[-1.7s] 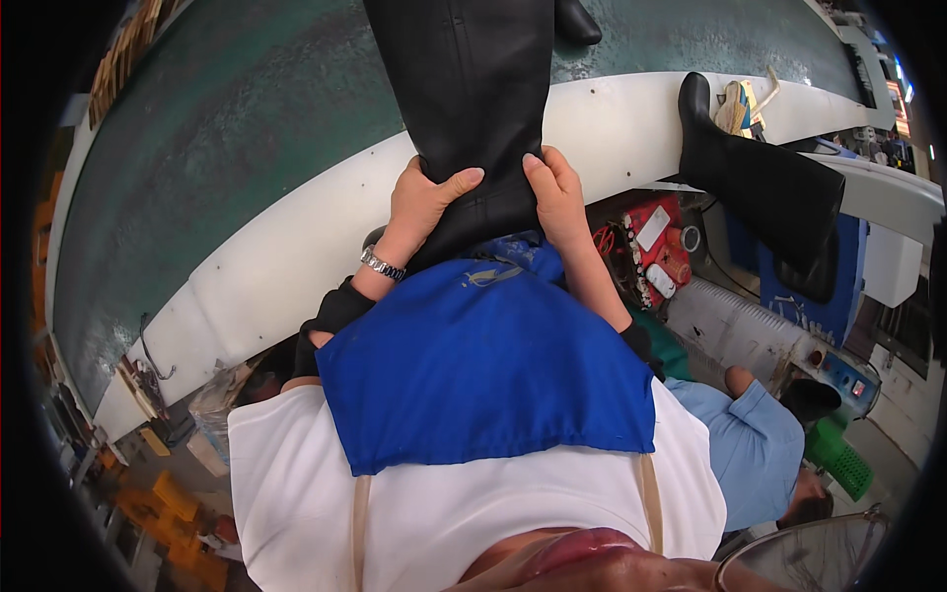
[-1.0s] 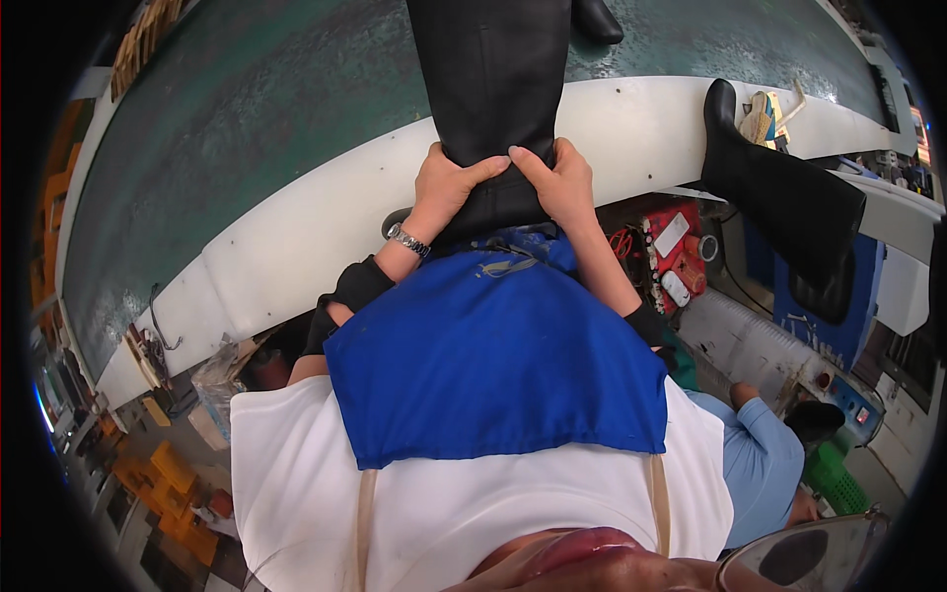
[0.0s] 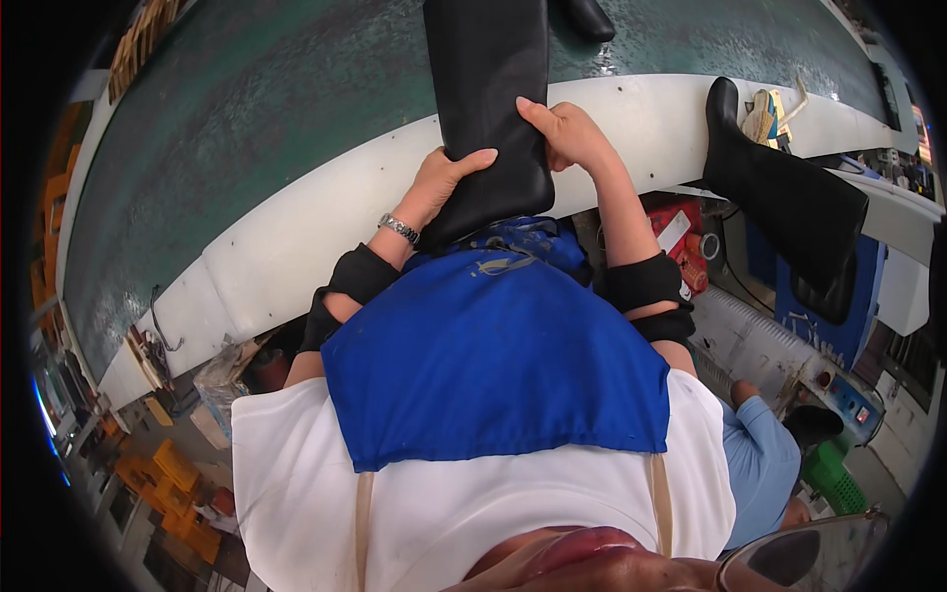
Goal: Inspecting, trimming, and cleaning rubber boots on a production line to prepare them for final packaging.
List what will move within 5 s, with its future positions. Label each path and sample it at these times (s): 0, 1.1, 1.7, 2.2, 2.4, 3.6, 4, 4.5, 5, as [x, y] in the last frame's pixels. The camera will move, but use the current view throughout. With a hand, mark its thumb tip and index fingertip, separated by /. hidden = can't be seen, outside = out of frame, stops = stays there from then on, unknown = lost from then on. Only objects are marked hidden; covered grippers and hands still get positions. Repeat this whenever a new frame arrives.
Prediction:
tall black rubber boot: [488, 104] [458, 72] [423, 90] [355, 132] [366, 155] [432, 154] [450, 152] [488, 141] [595, 105]
left hand: [493, 151]/[486, 153] [450, 156]/[472, 153] [448, 160]/[462, 128] [489, 214]/[411, 130] [448, 187]/[415, 131] [454, 164]/[438, 136] [438, 160]/[431, 137] [459, 169]/[440, 138] [546, 245]/[531, 158]
right hand: [521, 100]/[539, 148] [465, 74]/[487, 100] [443, 73]/[504, 106] [466, 98]/[484, 128] [472, 129]/[492, 137] [491, 152]/[511, 162] [514, 125]/[508, 159] [498, 148]/[513, 147] [578, 139]/[585, 118]

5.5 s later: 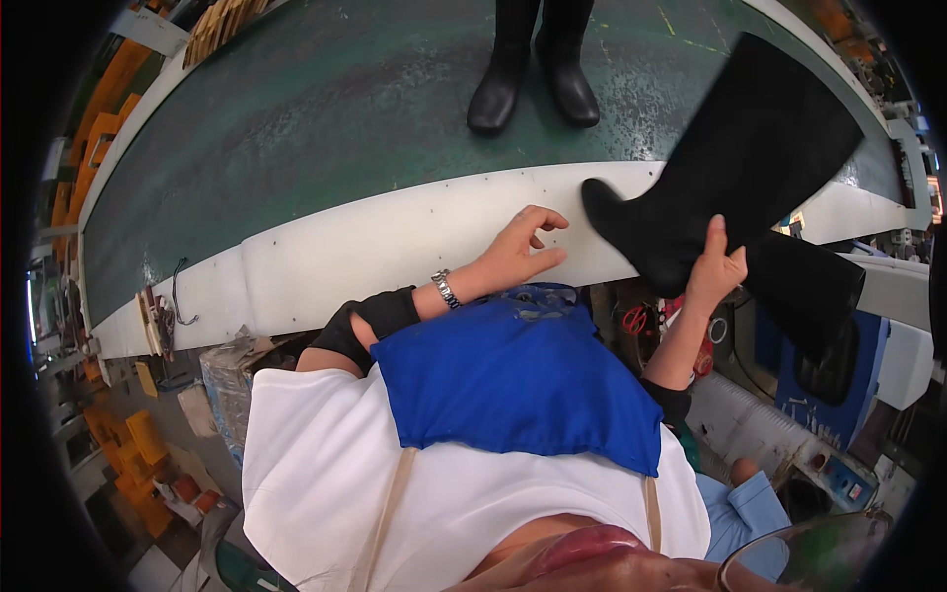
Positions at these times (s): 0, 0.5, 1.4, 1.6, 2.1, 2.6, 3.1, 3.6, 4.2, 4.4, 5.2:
tall black rubber boot: [728, 170] [756, 241] [753, 242] [753, 253] stops
tall black rubber boot: [506, 52] [506, 52] [457, 31] [432, 57] [380, 117] [447, 124] [451, 132] stops
left hand: [561, 256]/[564, 225] [507, 125]/[496, 116] [403, 3]/[408, 21] [344, 11]/outside [372, 74]/[380, 86] [410, 93]/[431, 105] [419, 97]/[442, 98] [423, 97]/[443, 89] [422, 95]/[443, 84] [414, 100]/[443, 84] [397, 111]/[423, 87]
right hand: [718, 215]/[720, 211] [702, 258]/[717, 266] [698, 257]/[699, 262] [644, 255]/[665, 255] [485, 239]/[530, 169] [490, 265]/[534, 203] [491, 260]/[525, 210] [496, 258]/[525, 203] [531, 243]/[532, 205] [546, 238]/[544, 202] [545, 239]/[560, 194]

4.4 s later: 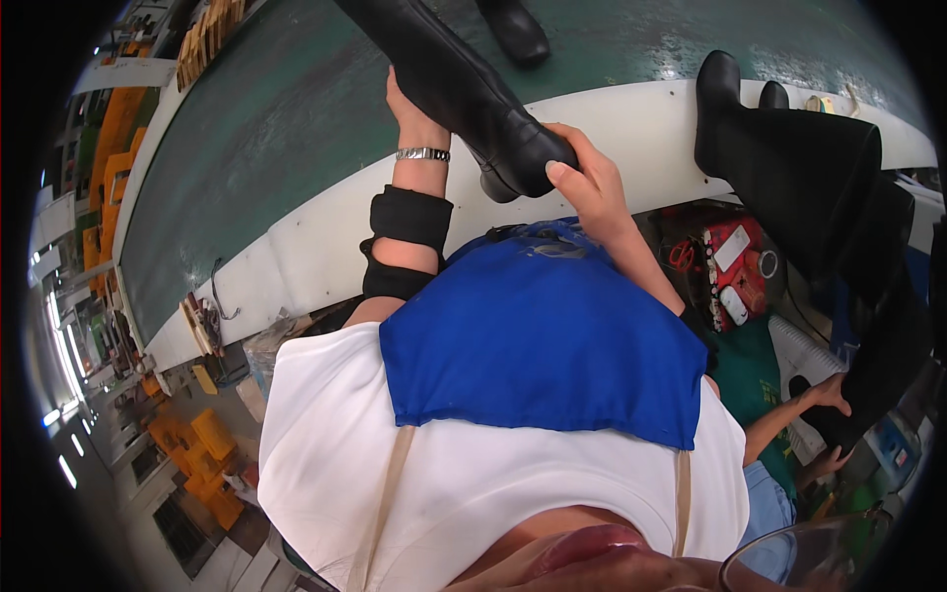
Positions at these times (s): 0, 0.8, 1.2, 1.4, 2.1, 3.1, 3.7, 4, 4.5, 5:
tall black rubber boot: [441, 77] [436, 76] [433, 73] [429, 68] [455, 91] [650, 85] [615, 184] [601, 181] [639, 171] [663, 191]
left hand: [397, 59]/[424, 37] [380, 74]/[402, 44] [382, 71]/[408, 46] [387, 84]/[423, 56] [434, 91]/[469, 81] [462, 139]/[504, 146] [395, 130]/[424, 89] [444, 143]/[421, 93] [476, 144]/[443, 78] [492, 143]/[465, 86]
right hand: [551, 168]/[546, 132] [551, 170]/[563, 121] [538, 169]/[559, 116] [527, 179]/[553, 118] [501, 205]/[541, 139] [629, 164]/[642, 132] [584, 163]/[608, 114] [624, 194]/[644, 147] [632, 217]/[654, 167] [630, 237]/[652, 196]

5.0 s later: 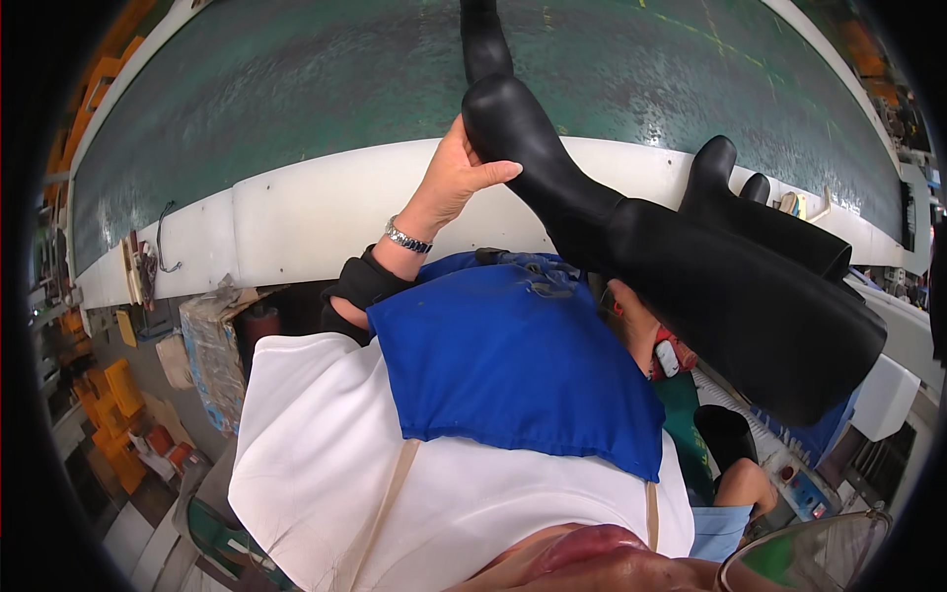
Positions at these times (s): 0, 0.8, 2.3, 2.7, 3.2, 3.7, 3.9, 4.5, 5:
tall black rubber boot: [666, 259] [637, 262] [720, 280] stops
tall black rubber boot: [482, 33] [482, 33] [448, 14] outside [436, 22] [531, 72] [582, 83] [431, 155] [319, 244]
left hand: [518, 169]/[502, 104] [507, 171]/[512, 95] outside outside/[425, 1] [372, 13]/[396, 4] [428, 43]/[453, 34] [440, 39]/[468, 32] [431, 93]/[452, 88] [351, 176]/[366, 169]
right hand: [598, 282]/[625, 249] [649, 226]/[623, 215] [676, 278]/[682, 277] [673, 276]/[679, 278] [583, 259]/[613, 244] [507, 221]/[572, 148] [523, 223]/[564, 171] [612, 339]/[629, 341] [653, 334]/[677, 326]

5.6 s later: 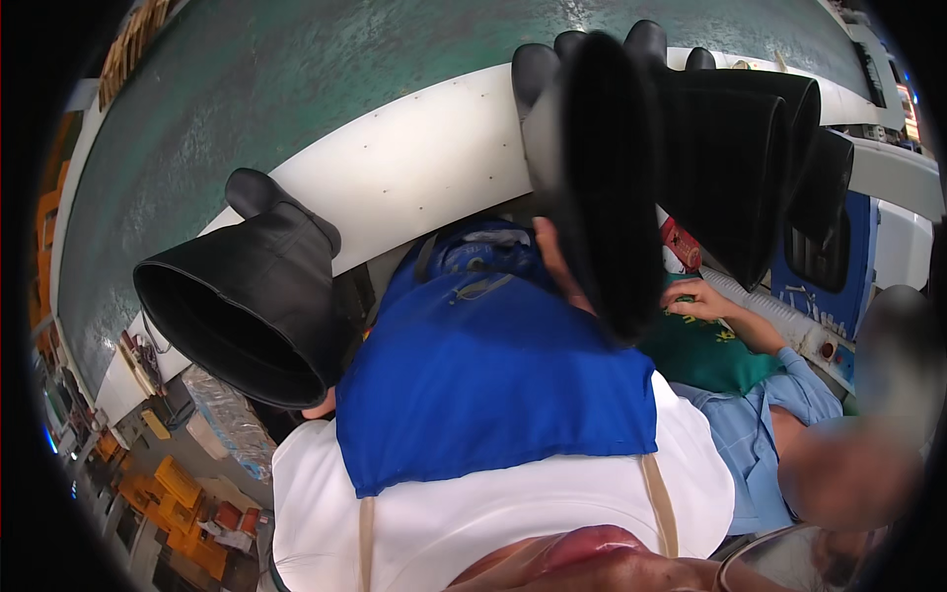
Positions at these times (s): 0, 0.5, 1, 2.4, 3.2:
tall black rubber boot: [592, 178] [575, 189] [585, 177] [619, 126] [552, 160]
left hand: [323, 272]/[331, 263] [375, 242]/[409, 250] [424, 65]/[436, 122] [538, 28]/[537, 61] [513, 81]/[511, 117]
right hand: [542, 222]/[556, 189] [492, 223]/[503, 181] [568, 233]/[564, 209] [676, 147]/[658, 134] [700, 254]/[698, 241]

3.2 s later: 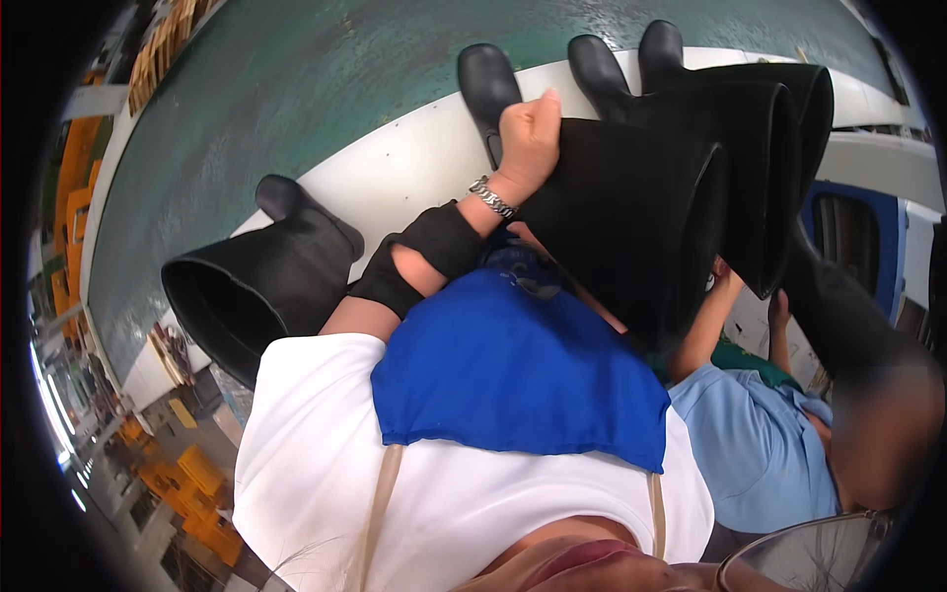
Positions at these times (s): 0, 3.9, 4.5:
tall black rubber boot: [607, 200] [435, 71] [466, 97]
left hand: [553, 91]/[552, 128] [447, 136]/[511, 140] [454, 153]/[507, 159]
right hand: [734, 266]/[732, 252] [473, 66]/[458, 72] [527, 126]/[492, 89]

